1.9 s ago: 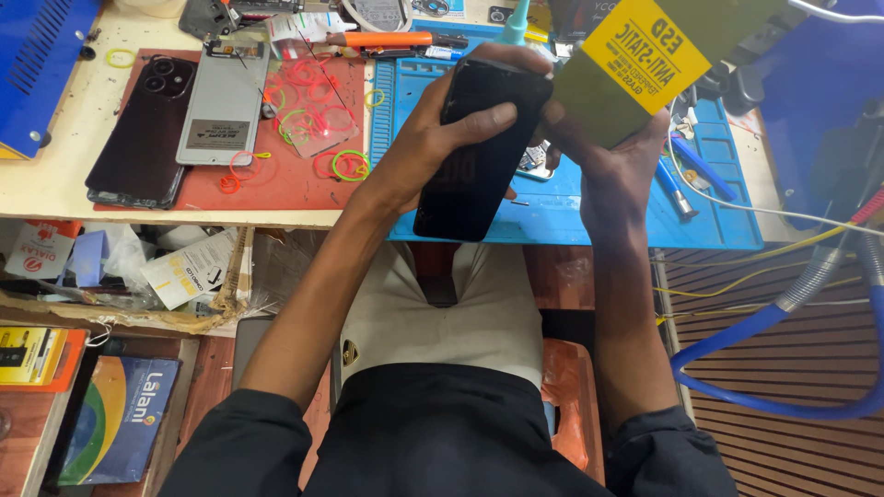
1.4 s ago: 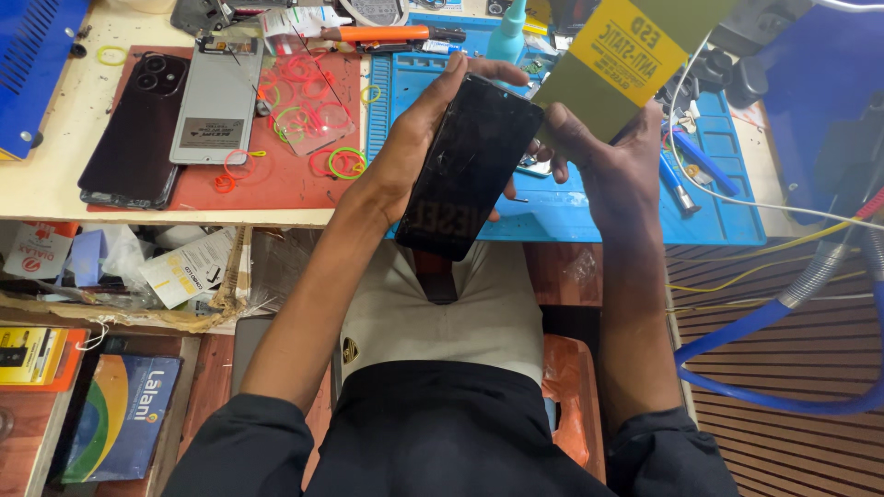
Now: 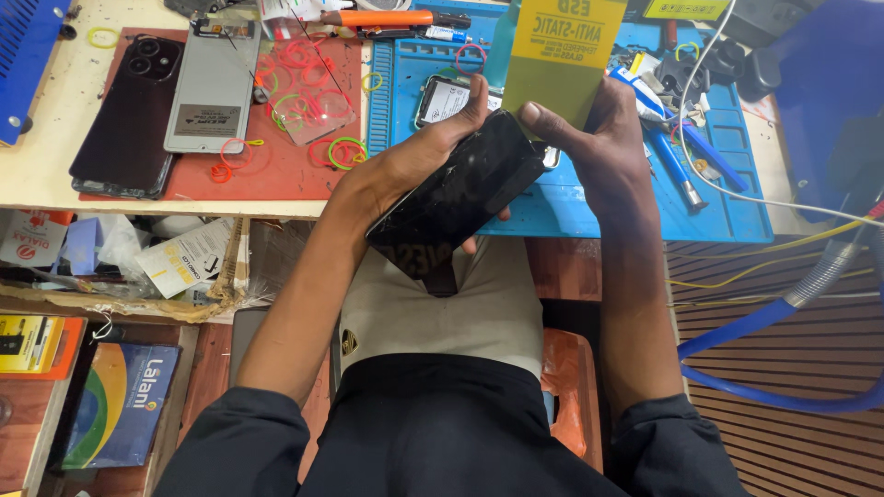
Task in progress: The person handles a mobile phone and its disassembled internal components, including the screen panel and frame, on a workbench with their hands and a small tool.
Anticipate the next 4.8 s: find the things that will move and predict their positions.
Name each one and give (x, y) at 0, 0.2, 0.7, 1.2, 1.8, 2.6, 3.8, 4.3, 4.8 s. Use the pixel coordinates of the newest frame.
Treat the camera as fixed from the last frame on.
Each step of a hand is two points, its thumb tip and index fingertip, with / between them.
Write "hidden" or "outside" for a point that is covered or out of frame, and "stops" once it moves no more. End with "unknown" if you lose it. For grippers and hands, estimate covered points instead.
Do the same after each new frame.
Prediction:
yellow-green ESD anti-static card: (564, 36) (566, 37) (660, 27) (628, 40) (598, 56) (551, 68) (552, 79) (557, 66) (550, 58)
phone screen panel: (456, 195) (458, 198) (476, 93) (444, 85) (425, 86) (405, 98) (419, 111) (444, 127) (442, 132)
left hand: (478, 75)/(523, 167) (479, 77)/(517, 175) (343, 12)/(442, 25) (465, 88)/(440, 27) (416, 51)/(433, 33) (333, 16)/(428, 35) (313, 47)/(419, 23) (343, 36)/(452, 44) (349, 36)/(461, 43)
right hand: (526, 115)/(526, 90) (528, 115)/(530, 85) (593, 77)/(598, 53) (566, 94)/(569, 81) (542, 105)/(546, 90) (515, 134)/(513, 119) (504, 154)/(506, 136) (504, 143)/(509, 127) (508, 134)/(505, 115)

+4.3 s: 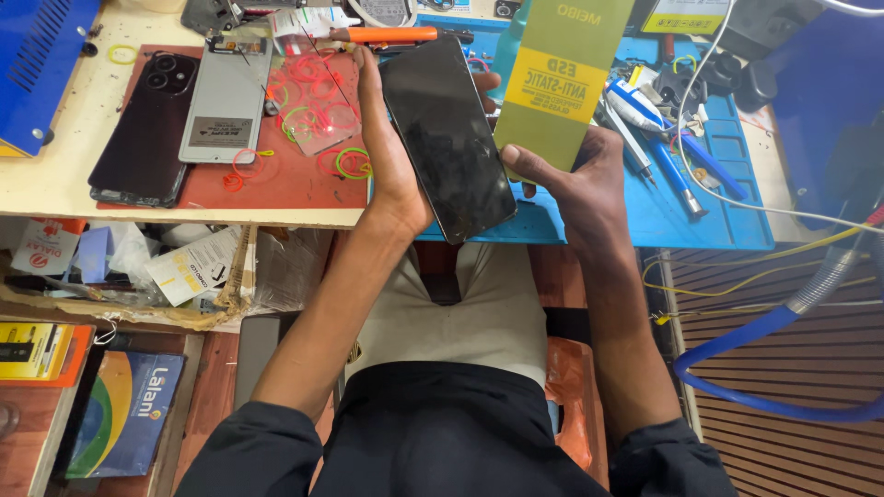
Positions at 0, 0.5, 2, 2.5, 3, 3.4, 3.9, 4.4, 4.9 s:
yellow-green ESD anti-static card: (557, 80) (550, 72) (565, 59) (580, 50) (578, 63) (547, 87) (552, 76) (566, 105) (563, 102)
phone screen panel: (447, 138) (446, 143) (455, 155) (460, 166) (459, 166) (453, 160) (445, 155) (436, 147) (428, 126)
left hand: (352, 53)/(456, 59) (357, 52)/(464, 58) (381, 49)/(486, 70) (400, 49)/(499, 91) (387, 47)/(498, 91) (377, 51)/(483, 82) (410, 69)/(466, 91) (385, 68)/(447, 83) (369, 58)/(421, 62)
right hand: (505, 153)/(510, 138) (510, 144)/(507, 126) (503, 133)/(506, 104) (513, 116)/(517, 111) (512, 132)/(518, 121) (502, 163)/(507, 140) (525, 140)/(530, 118) (577, 126)/(634, 76) (440, 218)/(466, 100)

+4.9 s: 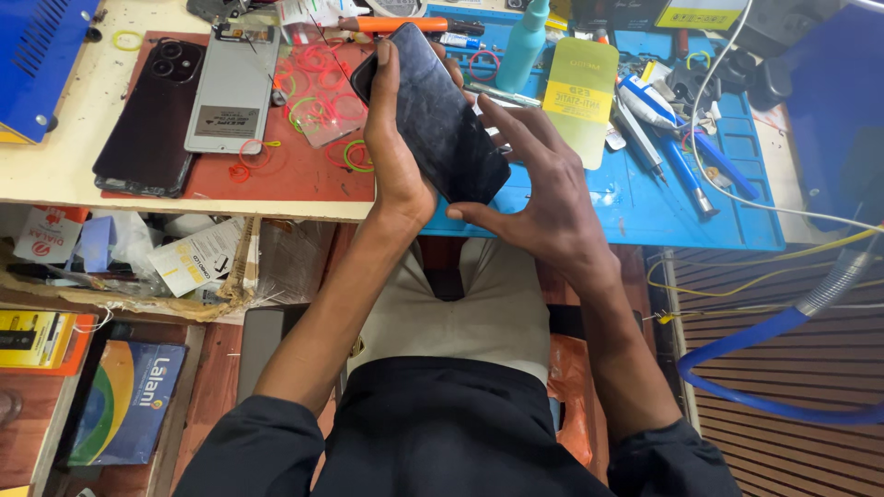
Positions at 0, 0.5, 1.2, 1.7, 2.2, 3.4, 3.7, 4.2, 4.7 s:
phone screen panel: (437, 120) (440, 113) (440, 121) (449, 128) (459, 134) (463, 119) (447, 116) (458, 112) (489, 105)
black and silver phone frame: hidden hidden (427, 165) (441, 169) (448, 170) (443, 138) (432, 120) (442, 124) (471, 110)
left hand: (378, 50)/(431, 55) (416, 70)/(436, 46) (394, 63)/(446, 66) (387, 58)/(423, 26) (418, 67)/(434, 39) (465, 102)/(425, 30) (469, 105)/(408, 22) (504, 126)/(422, 27) (523, 111)/(438, 16)
right hand: (448, 214)/(477, 94) (446, 211)/(472, 95) (446, 211)/(472, 103) (471, 202)/(486, 107) (466, 202)/(485, 118) (483, 202)/(504, 130) (490, 208)/(505, 136) (491, 206)/(509, 136) (508, 199)/(513, 129)

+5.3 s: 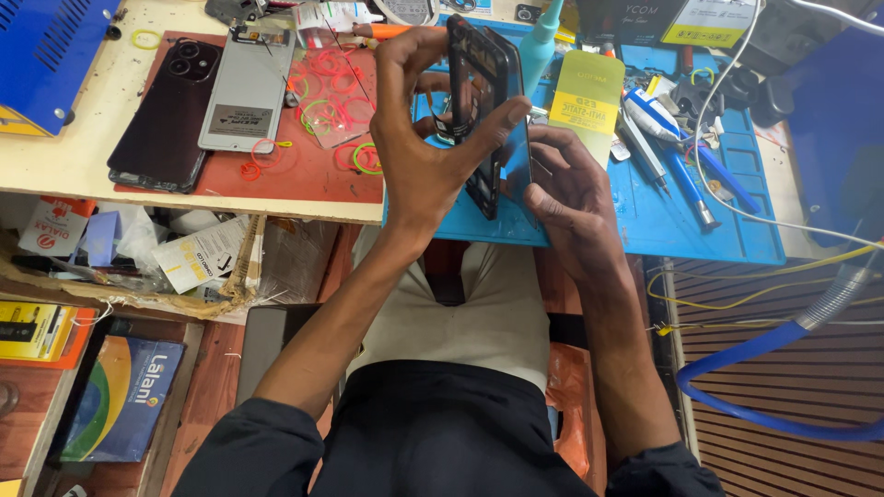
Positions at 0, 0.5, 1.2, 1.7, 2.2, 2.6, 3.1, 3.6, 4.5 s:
phone screen panel: (511, 124) (495, 129) (508, 145) hidden hidden hidden hidden (430, 80) (454, 46)
black and silver phone frame: (477, 117) (491, 129) (509, 159) (528, 106) (483, 86) (483, 82) (465, 70) (477, 76) (543, 24)
left hand: (527, 111)/(446, 39) (481, 78)/(458, 29) (491, 174)/(497, 71) (495, 125)/(544, 122) (439, 51)/(511, 81) (442, 59)/(508, 72) (420, 51)/(495, 64) (445, 71)/(495, 72) (418, 66)/(450, 22)
right hand: (526, 197)/(523, 135) (527, 185)/(518, 124) (560, 180)/(555, 132) (587, 78)/(615, 19) (497, 136)/(503, 119) (483, 152)/(502, 111) (480, 183)/(489, 179) (451, 187)/(515, 89) (488, 154)/(584, 65)

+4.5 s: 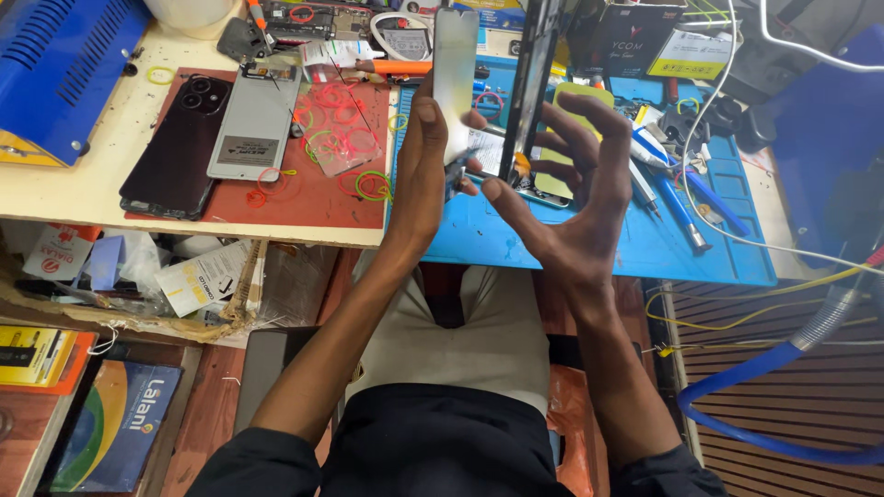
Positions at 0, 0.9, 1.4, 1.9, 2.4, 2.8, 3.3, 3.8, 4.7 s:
phone screen panel: (454, 90) (370, 72) (431, 95) (436, 99) (453, 118) (477, 135) stops
black and silver phone frame: (529, 80) (476, 167) (508, 200) stops
left hand: (422, 109)/(451, 68) (345, 95)/(378, 72) (384, 86)/(459, 86) (384, 90)/(463, 80) (452, 107)/(468, 85) (429, 103)/(491, 99) (415, 96)/(494, 110) (435, 102)/(491, 106) (439, 101)/(489, 104)
right hand: (485, 185)/(570, 108) (488, 228)/(504, 165) (486, 190)/(485, 150) (498, 183)/(492, 165) (493, 152)/(512, 107) (514, 132)/(561, 64) (510, 141)/(562, 68) (503, 139)/(510, 119) (506, 151)/(511, 115)

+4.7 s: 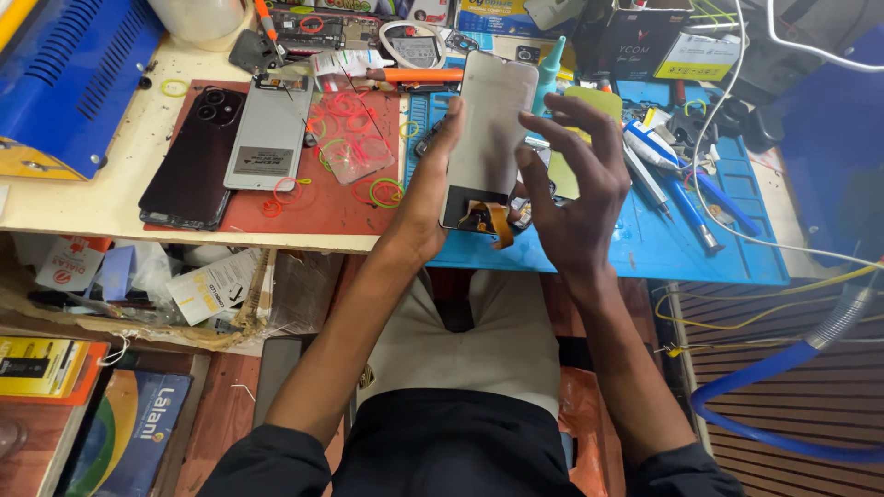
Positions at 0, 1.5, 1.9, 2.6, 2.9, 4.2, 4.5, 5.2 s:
phone screen panel: (489, 138) (512, 182) (506, 182) (504, 182) (503, 185) (515, 178) stops
left hand: (450, 106)/(499, 109) (474, 141)/(538, 189) (462, 138)/(529, 197) (466, 141)/(524, 200) (464, 144)/(525, 202) (468, 158)/(519, 210) (465, 154)/(521, 214) (473, 150)/(519, 205)
right hand: (517, 154)/(522, 119) (552, 109)/(547, 129) (555, 113)/(546, 96) (543, 117)/(542, 97) (540, 119)/(538, 96) (555, 118)/(545, 110) (555, 113)/(538, 106) (569, 110)/(556, 100)

